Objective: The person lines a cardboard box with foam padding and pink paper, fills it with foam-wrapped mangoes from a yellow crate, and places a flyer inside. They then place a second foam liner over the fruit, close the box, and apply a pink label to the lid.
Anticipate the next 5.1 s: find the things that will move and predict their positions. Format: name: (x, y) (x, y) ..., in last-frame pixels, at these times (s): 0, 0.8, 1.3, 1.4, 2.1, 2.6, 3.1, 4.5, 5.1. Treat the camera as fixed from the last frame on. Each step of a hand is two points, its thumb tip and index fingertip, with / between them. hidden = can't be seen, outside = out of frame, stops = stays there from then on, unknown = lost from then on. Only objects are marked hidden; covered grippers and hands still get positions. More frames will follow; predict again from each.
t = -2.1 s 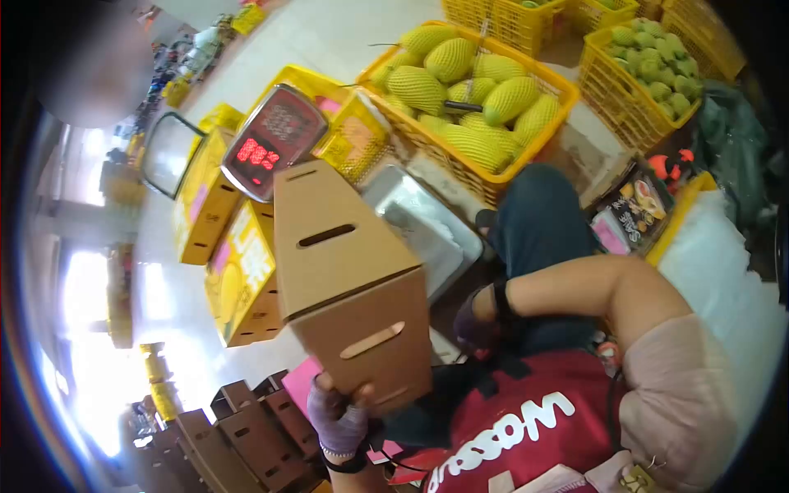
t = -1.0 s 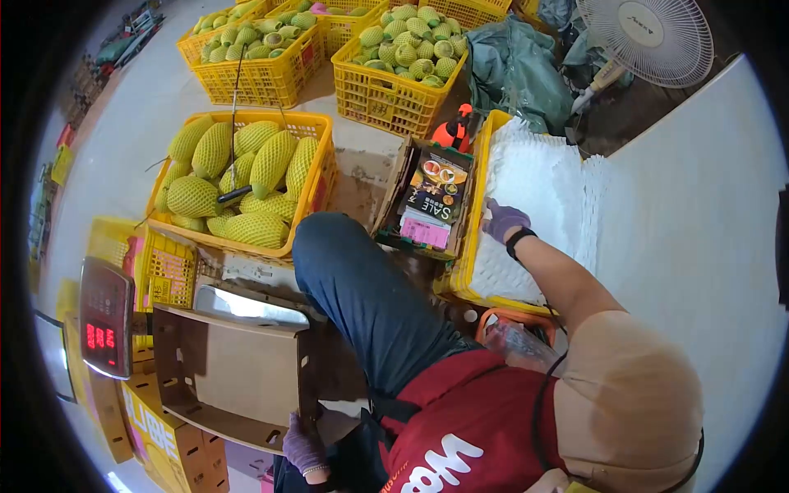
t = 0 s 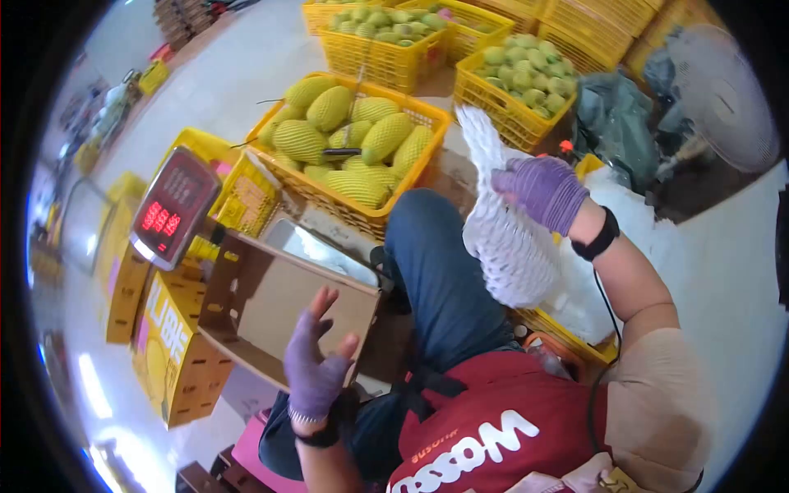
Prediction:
white foam net liner: (505, 222) (236, 315) (256, 320) (264, 318) (287, 316) (278, 320) (280, 327) (280, 327) hidden
pink paper sheet: (253, 446) (253, 446) (253, 446) (253, 446) (253, 446) (253, 446) (278, 475) (231, 320) (287, 317)
left hand: (354, 335)/(326, 294) (292, 333)/(248, 307) (198, 348)/(179, 341) (208, 339)/(188, 325) (245, 317)/(238, 317) (336, 365)/(318, 343) (262, 457)/(265, 458) (271, 391)/(261, 381) (309, 374)/(307, 365)
right hand: (509, 191)/(504, 185) (323, 344)/(281, 263) (292, 287)/(264, 248) (300, 287)/(269, 252) (328, 294)/(330, 293) (333, 307)/(330, 304) (350, 284)/(324, 272) (237, 280)/(246, 286) (328, 295)/(325, 291)

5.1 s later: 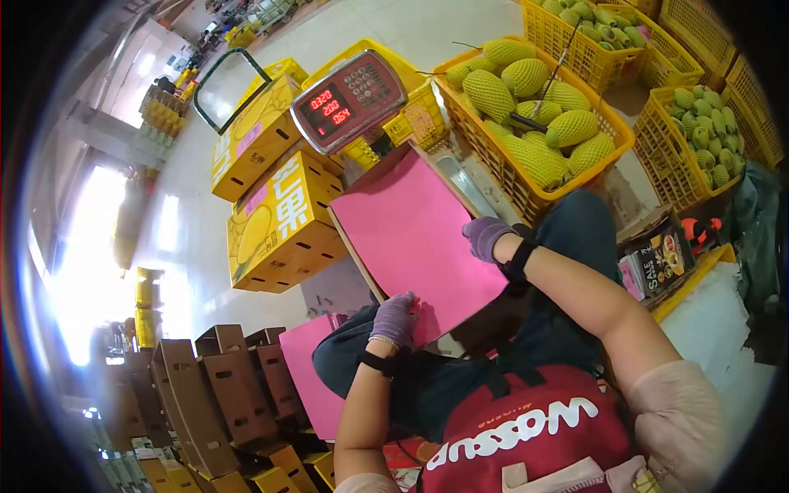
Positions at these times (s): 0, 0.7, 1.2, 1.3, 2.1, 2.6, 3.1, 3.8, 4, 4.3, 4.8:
brown cardboard box: (419, 246) (432, 239) (437, 235) (431, 235) (432, 237) (433, 228) stops
pink paper sheet: (419, 246) (464, 240) stops
foam-wrapped mango: (533, 160) (533, 160) (537, 157) (537, 157) (566, 145) (570, 155) (446, 204) (395, 200) (398, 196) (390, 198) (390, 198)
foam-wrapped mango: (572, 128) (572, 128) (572, 128) (572, 128) (572, 128) (572, 128) (572, 128) (572, 128) (569, 114) (532, 97) (436, 180)
left hand: (414, 307)/(416, 298) (381, 275)/(374, 269) (388, 264)/(382, 248) (385, 262)/(374, 252) (382, 265)/(377, 252) (532, 249)/(503, 144) (450, 197)/(434, 179) (400, 194)/(379, 178) (404, 196)/(375, 174) (452, 163)/(422, 129) (425, 170)/(432, 168)
right hand: (472, 247)/(470, 241) (621, 184)/(621, 182) (566, 196)/(563, 183) (562, 194)/(559, 183) (571, 117)/(569, 118) (613, 66)/(607, 66) (522, 102)/(519, 94) (597, 109)/(599, 120) (593, 85)/(584, 90) (530, 45)/(525, 61) (511, 48)/(507, 51)

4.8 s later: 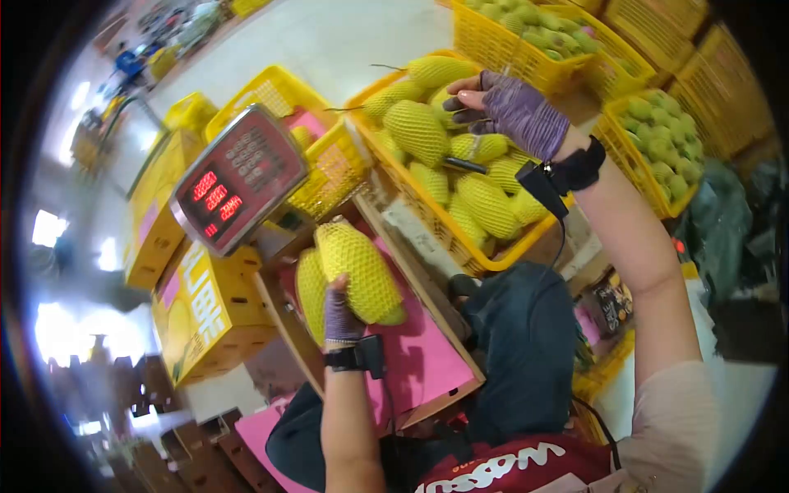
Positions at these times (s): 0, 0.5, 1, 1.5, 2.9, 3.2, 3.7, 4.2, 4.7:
foam-wrapped mango: (359, 272) (350, 261) stops
foam-wrapped mango: (487, 206) (487, 206) (486, 208) (483, 211) (490, 217) (481, 210) (376, 369) (360, 331) (362, 330)
thin metal rod with black handle: (466, 165) (466, 165) (466, 165) (466, 165) (466, 165) (466, 165) (466, 165) (466, 165) (443, 159)
left hand: (343, 277)/(352, 262) (350, 276)/(323, 266) (362, 306)/(342, 291) (386, 304)/(365, 285) (369, 352)/(347, 329) (415, 384)/(401, 347) (364, 387)/(362, 361) (368, 329)/(325, 314) (374, 327)/(326, 306)
right hand: (457, 98)/(448, 97) (522, 197)/(511, 192) (472, 203)/(488, 176) (473, 200)/(481, 170) (482, 183)/(485, 185) (560, 174)/(541, 194) (450, 444)/(436, 436) (553, 201)/(550, 192) (446, 168)/(453, 149)

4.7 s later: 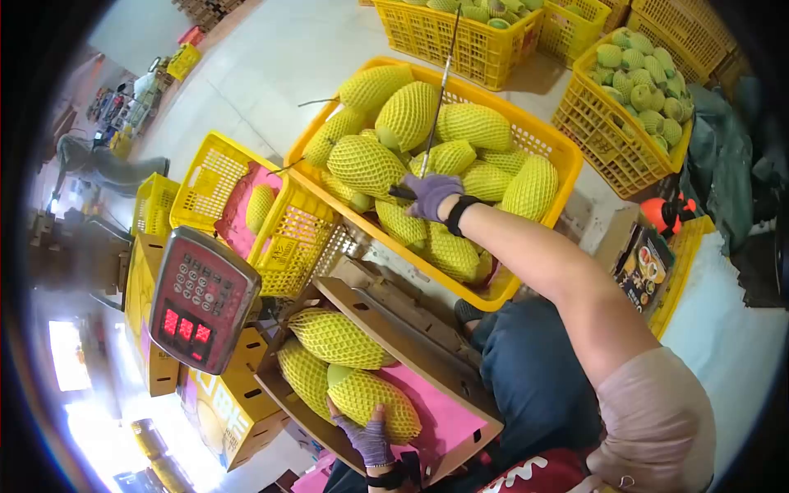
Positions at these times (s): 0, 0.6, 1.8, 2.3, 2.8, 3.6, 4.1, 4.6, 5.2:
foam-wrapped mango: (374, 403) (373, 405) (376, 404) (367, 432) (389, 423) (395, 445) (377, 443) stops
foam-wrapped mango: (444, 159) (444, 159) (444, 175) (379, 394) (369, 401) (364, 391) stops
foam-wrapped mango: (529, 191) (529, 191) (529, 191) (529, 191) (529, 191) (529, 191) (516, 188) (483, 387) (401, 469)
thin metal rod with black handle: (408, 192) (316, 164) (317, 173) stops
left hand: (381, 408)/(329, 396) (381, 408)/(331, 395) (379, 407)/(328, 394) (347, 490)/(330, 458) (384, 466)/(345, 464) (420, 461)/(409, 452) (431, 437)/(418, 421) (495, 475)/(474, 432) outside/(380, 447)
right hand: (412, 209)/(414, 181) (325, 181)/(325, 167) (461, 192)/(455, 160) (389, 440)/(376, 377) (407, 474)/(384, 434) (514, 226)/(510, 220) (516, 202)/(510, 189) (554, 382)/(563, 352) (552, 225)/(546, 213)

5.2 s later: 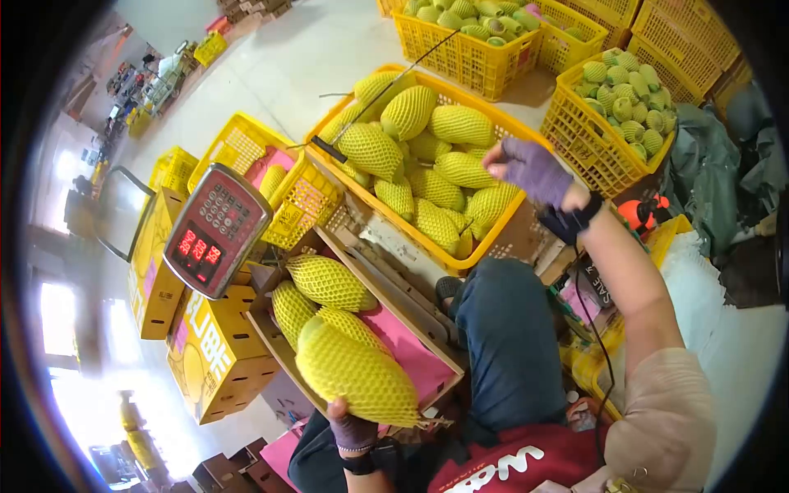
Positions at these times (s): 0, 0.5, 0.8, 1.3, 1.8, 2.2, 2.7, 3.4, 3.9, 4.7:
foam-wrapped mango: (357, 372) (387, 340) (389, 340) (387, 348) (390, 349) (390, 350) (366, 387) outside (345, 484) (352, 451)
foam-wrapped mango: (491, 205) (491, 205) (491, 205) (491, 205) (491, 205) (493, 195) (431, 195) (286, 340) (279, 358) (293, 327)
left hand: (335, 400)/(345, 364) (384, 362)/(370, 342) (389, 360)/(375, 350) (387, 371)/(371, 357) (390, 369)/(366, 358) (382, 368)/(363, 359) (346, 416)/(357, 384) outside/(330, 477) outside/(338, 466) (337, 478)/(351, 440)
right hand: (493, 171)/(490, 165) (380, 166)/(389, 128) (374, 165)/(386, 125) (454, 138)/(458, 133) (450, 176)/(448, 168) (472, 228)/(471, 220) (453, 162)/(477, 182) (339, 373)/(324, 369) (351, 355)/(314, 350) (285, 340)/(291, 267)

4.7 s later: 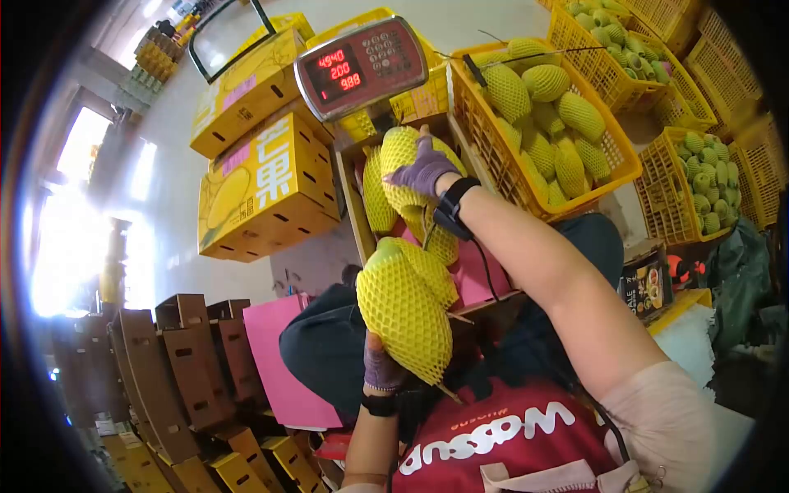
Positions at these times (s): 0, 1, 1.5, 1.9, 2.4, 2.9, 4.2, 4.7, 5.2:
foam-wrapped mango: (404, 311) (488, 249) (488, 249) (487, 242) (491, 236) (493, 228) (489, 211) (430, 286) (340, 356)
foam-wrapped mango: (406, 170) (624, 172) (617, 172) (625, 171) (623, 135) (555, 151) (552, 174) stops
foam-wrapped mango: (581, 116) (581, 116) (581, 116) (581, 116) (581, 116) (581, 116) (573, 127) (539, 118) (469, 237)
left hand: (370, 337)/(396, 306) (460, 256)/(435, 232) (452, 261)/(437, 237) (501, 265)/(456, 224) (491, 259)/(458, 214) (494, 256)/(457, 212) (491, 218)/(460, 215) (393, 311)/(422, 287) (308, 383)/(333, 349)
right hand: (388, 179)/(428, 124) (652, 192)/(625, 177) (646, 192)/(627, 178) (658, 189)/(618, 166) (642, 134)/(626, 132) (563, 139)/(567, 139) (564, 115)/(582, 102) (573, 99)/(546, 79) (486, 289)/(456, 292)

